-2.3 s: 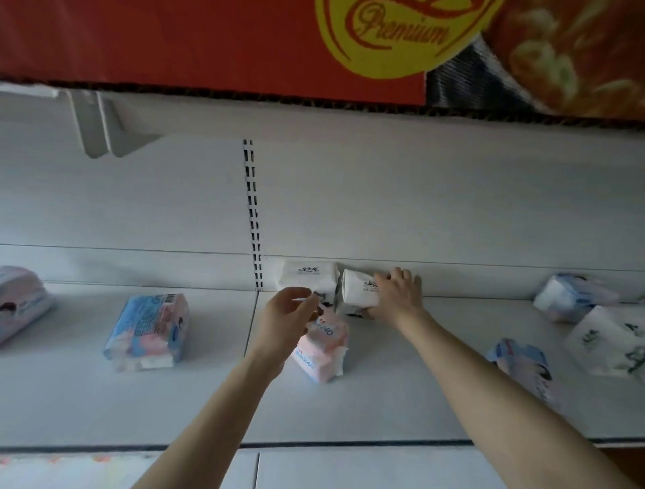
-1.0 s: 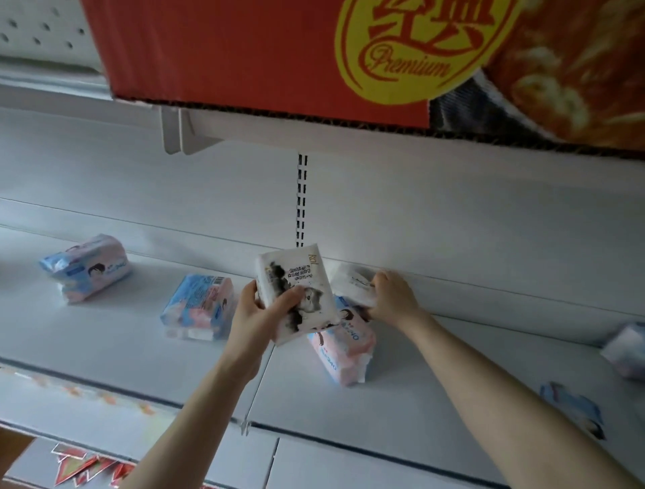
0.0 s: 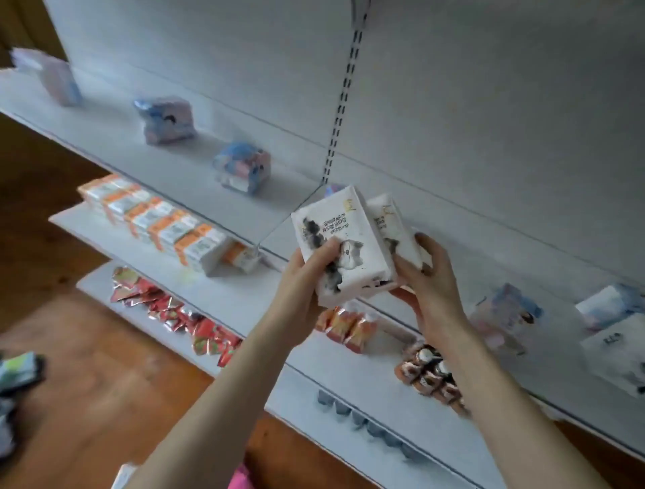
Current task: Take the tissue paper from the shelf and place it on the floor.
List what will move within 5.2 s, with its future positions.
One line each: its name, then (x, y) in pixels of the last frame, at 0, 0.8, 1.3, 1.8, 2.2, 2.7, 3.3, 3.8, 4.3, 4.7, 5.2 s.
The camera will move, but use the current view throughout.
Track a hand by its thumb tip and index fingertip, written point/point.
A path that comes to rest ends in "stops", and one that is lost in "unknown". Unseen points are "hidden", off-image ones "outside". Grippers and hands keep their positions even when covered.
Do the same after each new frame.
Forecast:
white tissue pack with cat print: (343, 245) outside outside stops
white tissue pack with cat print: (393, 234) outside outside stops
white tissue pack with cat print: hidden hidden hidden hidden hidden outside outside outside outside (610, 379) outside
white tissue pack with cat print: (617, 353) (617, 353) (617, 353) (617, 353) (617, 353) (617, 353) (617, 353) (617, 353) (625, 350) (618, 367) outside
left hand: (340, 245)/(348, 240) outside unknown
right hand: (386, 255)/(406, 234) outside unknown

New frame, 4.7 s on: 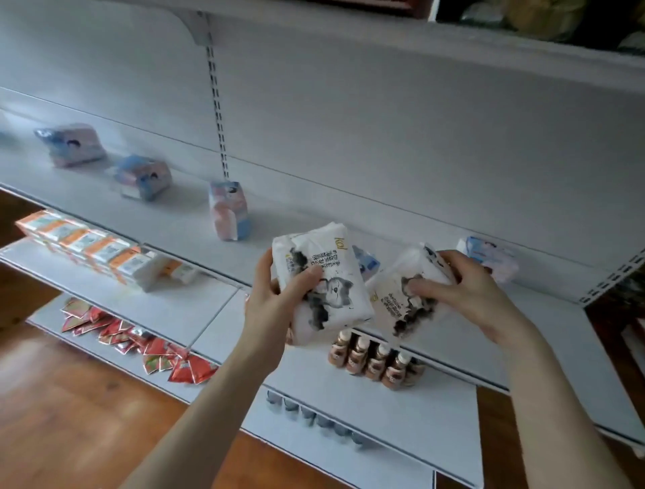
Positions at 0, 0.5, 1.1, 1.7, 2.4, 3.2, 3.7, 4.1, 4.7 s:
white tissue pack with cat print: (321, 282) outside outside outside stops
white tissue pack with cat print: (408, 292) (78, 446) outside outside stops
pink and blue tissue pack: (365, 263) (365, 263) (365, 263) (365, 263) (365, 263) (365, 263) (358, 271) (356, 273) (331, 269)
pink and blue tissue pack: (489, 258) (489, 258) (489, 258) (489, 258) (489, 258) (489, 258) (489, 258) (483, 262) (452, 272)
left hand: (324, 276)/(299, 250) outside outside outside outside (241, 287)/(246, 286) (379, 281)/(344, 237) (371, 257)/(346, 241) (347, 254)/(325, 257)
right hand: (405, 288)/(418, 263) (43, 448)/(65, 421) outside outside outside (300, 279)/(305, 270) (405, 273)/(406, 266) (454, 270)/(464, 262) (444, 268)/(464, 249)

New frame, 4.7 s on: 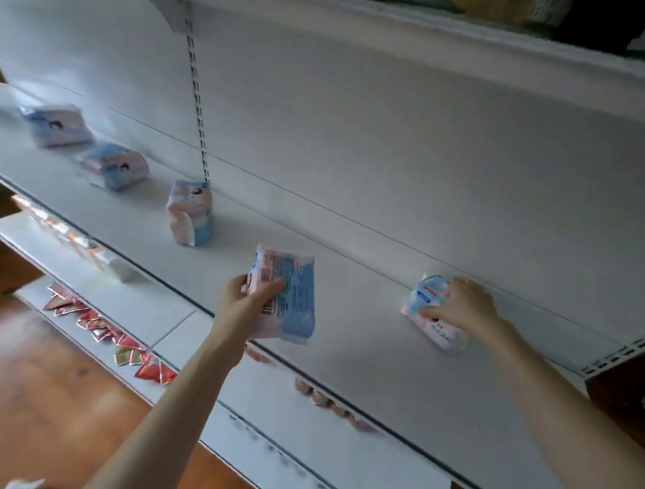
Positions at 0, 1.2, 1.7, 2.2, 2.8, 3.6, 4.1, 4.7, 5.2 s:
pink and blue tissue pack: (282, 294) outside outside outside stops
pink and blue tissue pack: (435, 312) outside outside stops
pink and blue tissue pack: (190, 212) (190, 212) (190, 212) (190, 212) (190, 212) (90, 175) outside outside outside
pink and blue tissue pack: (113, 166) (113, 166) (113, 166) (113, 166) (113, 166) (113, 166) (112, 170) outside outside
left hand: (287, 283)/(272, 281) outside outside outside outside (19, 180)/(26, 192) outside outside outside
right hand: (417, 310)/(446, 290) outside outside outside (16, 334)/(42, 304) (69, 167)/(112, 165) (80, 136)/(118, 154) outside outside

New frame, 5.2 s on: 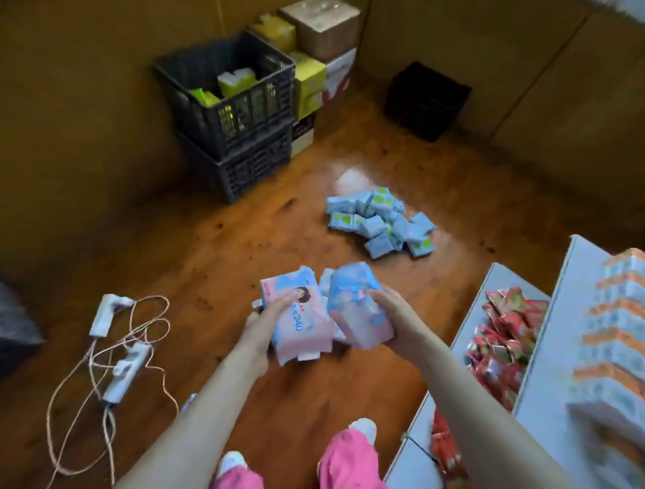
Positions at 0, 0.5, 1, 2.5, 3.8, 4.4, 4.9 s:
pink and blue tissue pack: (297, 315) (200, 414) (209, 380) hidden hidden hidden hidden
pink and blue tissue pack: (358, 305) (242, 408) (240, 380) hidden hidden hidden hidden
left hand: (305, 297)/(296, 302) (199, 402)/(197, 406) (208, 388)/(204, 385) (613, 200)/(592, 204) outside outside outside
right hand: (361, 295)/(352, 291) (239, 394)/(232, 402) (238, 380)/(242, 380) outside outside outside outside

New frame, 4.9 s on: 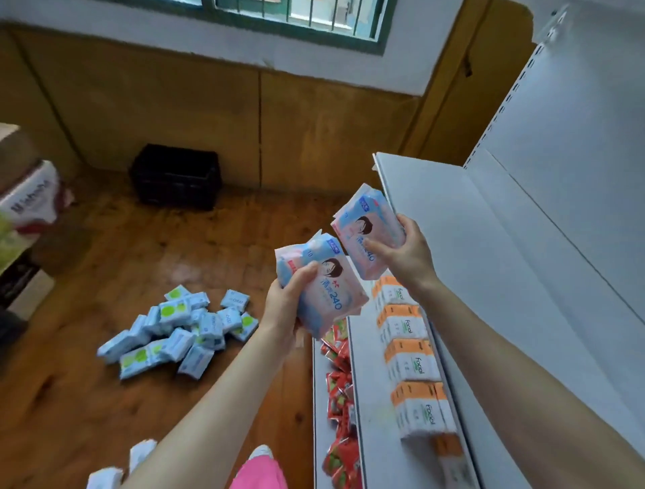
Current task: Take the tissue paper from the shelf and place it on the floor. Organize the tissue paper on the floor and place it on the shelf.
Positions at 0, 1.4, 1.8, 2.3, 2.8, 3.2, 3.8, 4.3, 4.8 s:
pink and blue tissue pack: (321, 282) outside outside outside outside outside outside hidden hidden
pink and blue tissue pack: (368, 230) outside outside outside outside outside hidden hidden hidden
left hand: (319, 267)/(319, 263) outside outside outside outside outside outside (102, 449)/(109, 456) (176, 324)/(177, 334)
right hand: (361, 237)/(386, 213) outside outside outside outside outside outside (165, 417)/(180, 414) (231, 307)/(240, 313)

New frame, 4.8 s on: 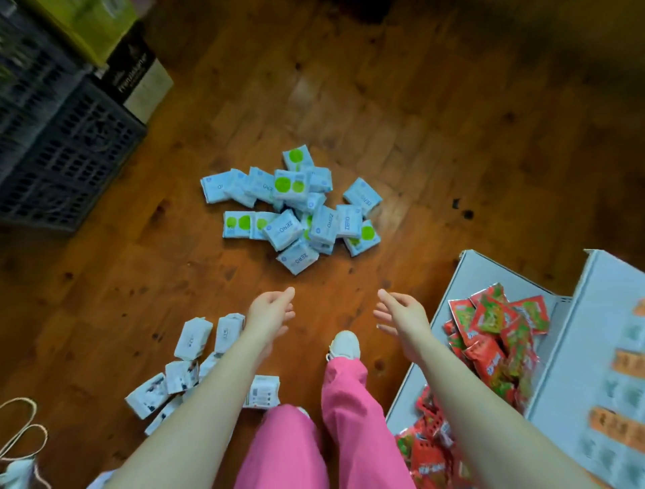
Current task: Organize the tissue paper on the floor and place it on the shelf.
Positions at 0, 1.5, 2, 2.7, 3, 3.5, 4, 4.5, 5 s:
light blue ZERO pack with green circles: (290, 184) (294, 178) (282, 192) (310, 205) (299, 207) (306, 212) stops
light blue ZERO pack with green circles: (319, 179) (319, 179) (316, 179) (305, 184) (294, 186) (297, 192) (292, 185) stops
light blue ZERO pack with green circles: (324, 227) (324, 227) (324, 227) (324, 227) (321, 226) (325, 185) (317, 190) stops
left hand: (289, 288)/(287, 292) (275, 181)/(262, 187) (283, 189)/(280, 186) (301, 186)/(304, 179) (288, 189)/(290, 184) (300, 193)/(300, 185) stops
right hand: (378, 290)/(384, 293) (297, 183)/(298, 184) (320, 176)/(334, 181) (323, 183)/(322, 177) (318, 229)/(318, 213) (329, 181)/(323, 180) (323, 183)/(317, 182) (329, 179)/(321, 179) (347, 171)/(336, 175)

